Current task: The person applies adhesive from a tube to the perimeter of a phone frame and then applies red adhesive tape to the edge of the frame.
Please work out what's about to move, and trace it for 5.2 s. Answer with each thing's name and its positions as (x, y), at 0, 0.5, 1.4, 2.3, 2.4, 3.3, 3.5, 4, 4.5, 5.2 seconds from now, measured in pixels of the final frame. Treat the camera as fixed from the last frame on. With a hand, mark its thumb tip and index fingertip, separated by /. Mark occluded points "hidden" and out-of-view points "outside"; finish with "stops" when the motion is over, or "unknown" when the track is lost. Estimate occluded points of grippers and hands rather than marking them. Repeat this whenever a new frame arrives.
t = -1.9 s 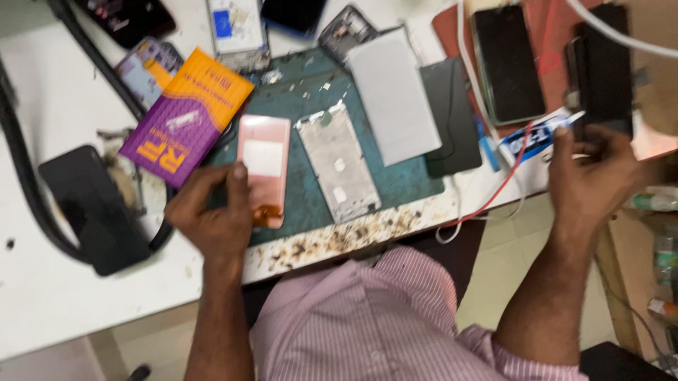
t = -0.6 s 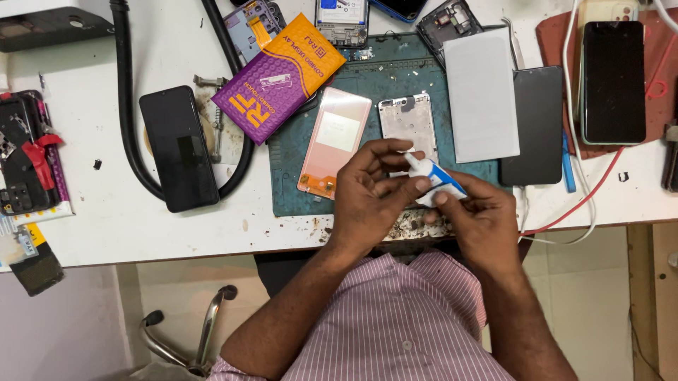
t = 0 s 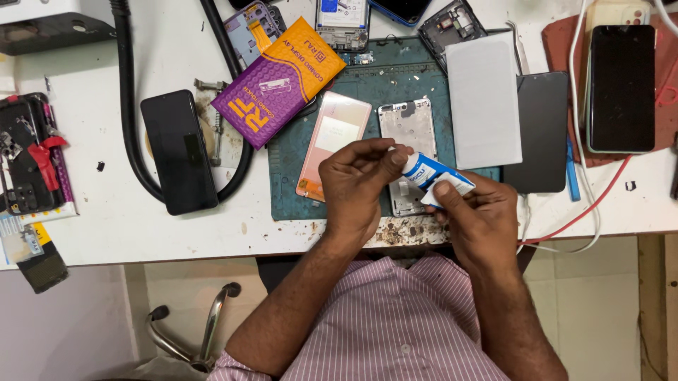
blue and white adhesive tube: (435, 178) (455, 155) (461, 179) (477, 172) (462, 169) (617, 155) (615, 166) (491, 260) (455, 262) (577, 193)
silver phone frame: (411, 153) (411, 153) (417, 155) (422, 175) (421, 179) (440, 282) (440, 247) (416, 188) (404, 188) (406, 200)
small white tube cap: (398, 152) (388, 94) (388, 61) stops
left hand: (397, 158)/(393, 145) (403, 100)/(398, 88) (413, 149)/(417, 79) (350, 118)/(417, 95) (345, 135)/(415, 103) (334, 179)/(451, 129) (347, 166)/(445, 139) (347, 146)/(412, 108) (337, 143)/(395, 97) (320, 142)/(398, 115)
right hand: (440, 184)/(434, 178) (459, 163)/(452, 153) (466, 189)/(465, 168) (479, 187)/(486, 168) (465, 185)/(479, 164) (635, 189)/(578, 187) (613, 188)/(602, 168) (447, 227)/(470, 220) (423, 232)/(442, 223) (512, 188)/(540, 167)

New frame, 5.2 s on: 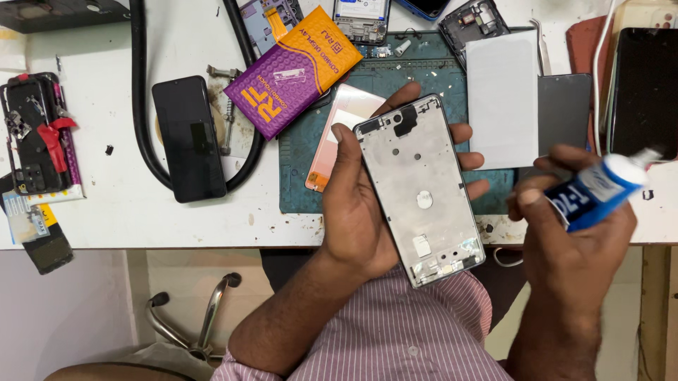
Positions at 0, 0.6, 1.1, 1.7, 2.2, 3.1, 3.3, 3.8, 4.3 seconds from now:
blue and white adhesive tube: (593, 193) (538, 179) (444, 174) (429, 172) (426, 171) (425, 175) (425, 175) (422, 179) (420, 181)
silver phone frame: (420, 190) (416, 175) (428, 167) stops
left hand: (331, 130)/(413, 105) (335, 128)/(408, 95) (337, 132)/(417, 88) (337, 138)/(415, 88) stops
right hand: (525, 186)/(556, 165) (523, 184)/(536, 157) (444, 182)/(469, 165) (432, 180)/(452, 165) (430, 179)/(446, 163) (428, 181)/(445, 168) (427, 182)/(444, 169) (424, 184)/(442, 172) (422, 185)/(437, 172)

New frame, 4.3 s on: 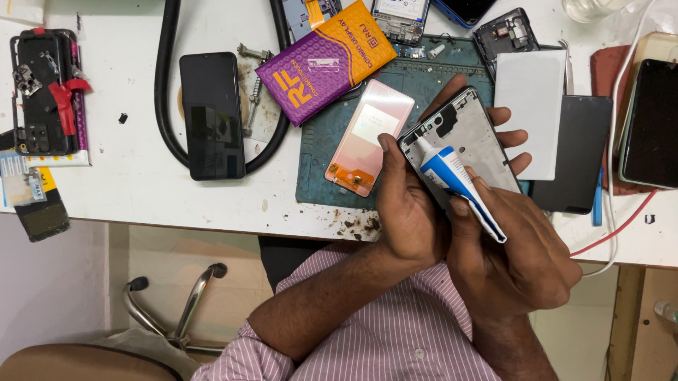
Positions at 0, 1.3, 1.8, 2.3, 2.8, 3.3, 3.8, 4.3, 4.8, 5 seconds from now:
silver phone frame: (461, 167) (458, 167) (457, 166) (458, 167) (468, 181) (467, 183) (466, 181) (466, 177) (461, 173) (459, 172)
left hand: (374, 135)/(456, 96) (371, 135)/(454, 95) (368, 135)/(454, 95) (370, 133)/(455, 94) (375, 123)/(487, 98) (368, 122)/(485, 107) (367, 121)/(485, 101) (364, 116)/(483, 99) (365, 116)/(473, 98) (362, 115)/(472, 99)
right hand: (459, 189)/(478, 178) (452, 192)/(470, 181) (452, 192)/(466, 180) (451, 193)/(468, 182) (469, 191)/(492, 177) (473, 189)/(492, 183) (473, 189)/(491, 185) (475, 195)/(495, 186) (472, 194)/(491, 186) (472, 199)/(493, 186)

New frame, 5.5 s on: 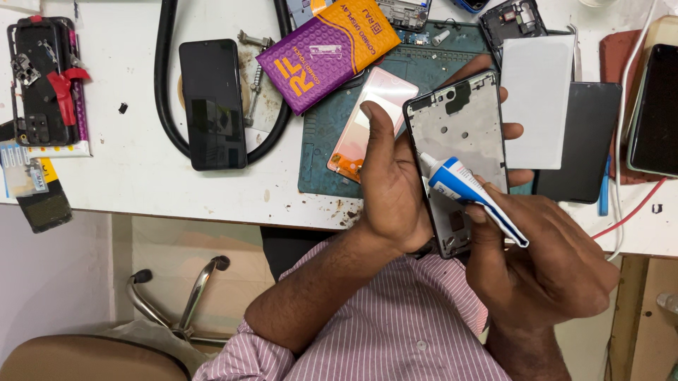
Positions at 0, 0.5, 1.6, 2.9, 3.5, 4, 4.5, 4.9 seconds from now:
blue and white adhesive tube: (468, 190) (462, 193) (457, 206) (445, 215) (441, 219) (441, 223) (441, 226) (445, 227)
silver phone frame: (460, 163) (452, 155) (436, 144) (408, 117) (394, 109) (386, 104) (377, 98) (379, 93)
left hand: (360, 107)/(471, 85) (353, 103)/(461, 78) (333, 98)/(436, 70) (299, 86)/(399, 43) (290, 73)/(389, 24) (298, 70)/(376, 24) (291, 65)/(363, 18) (291, 44)/(373, 13)
right hand: (475, 195)/(496, 181) (472, 199)/(495, 184) (466, 210)/(480, 196) (469, 219)/(467, 198) (461, 222)/(460, 207) (467, 227)/(460, 210) (472, 235)/(464, 214) (475, 234)/(466, 214)

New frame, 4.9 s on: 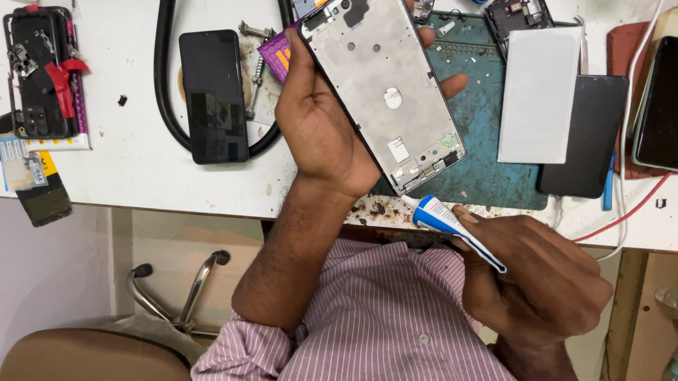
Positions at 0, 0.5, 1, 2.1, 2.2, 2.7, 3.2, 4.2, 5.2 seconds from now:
blue and white adhesive tube: (450, 224) (470, 228) (519, 183) outside (665, 129) (501, 159) (489, 148) (495, 145) (480, 153)
silver phone frame: (383, 85) (411, 95) (406, 106) (480, 178) (462, 172) (454, 162) stops
left hand: (291, 32)/outside (329, 27)/(427, 1) (305, 84)/(369, 36) (389, 121)/(472, 139) (385, 121)/(480, 121) (365, 152)/(456, 107) stops
right hand: (481, 231)/(473, 211) (500, 228)/(489, 206) (527, 192)/(503, 184) outside/(650, 145) outside/(654, 135) (506, 164)/(522, 146) (492, 154)/(513, 140) (501, 154)/(517, 136) (488, 161)/(506, 147)

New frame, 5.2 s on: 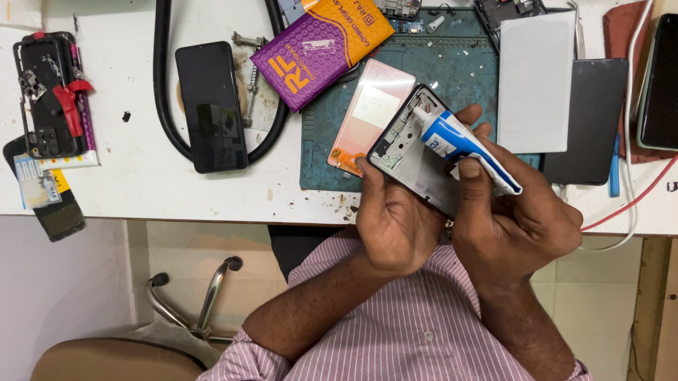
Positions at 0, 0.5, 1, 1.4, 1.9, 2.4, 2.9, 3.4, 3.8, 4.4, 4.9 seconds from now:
blue and white adhesive tube: (463, 147) (456, 153) (453, 156) (449, 160) (445, 165) (439, 168) (440, 169) (590, 104) (649, 91) (479, 124) (466, 114)
silver phone frame: (438, 159) (436, 159) (435, 159) (436, 159) (436, 158) (436, 158) (437, 158) (458, 176) (477, 200) (378, 177) (373, 202)
left hand: (352, 158)/(435, 104) (350, 156)/(437, 105) (352, 157)/(436, 105) (349, 156)/(435, 105) (351, 155)/(439, 108) (349, 154)/(434, 105) (350, 153)/(440, 111) (371, 155)/(464, 127) (388, 155)/(495, 143) (306, 155)/(386, 128) (313, 167)/(382, 149)
right hand: (471, 155)/(487, 139) (464, 160)/(480, 145) (459, 162)/(478, 144) (455, 165)/(473, 150) (449, 166)/(468, 151) (446, 168)/(461, 153) (447, 167)/(463, 152) (602, 145)/(583, 133) outside/(648, 131) (483, 120)/(504, 121) (465, 124)/(467, 115)

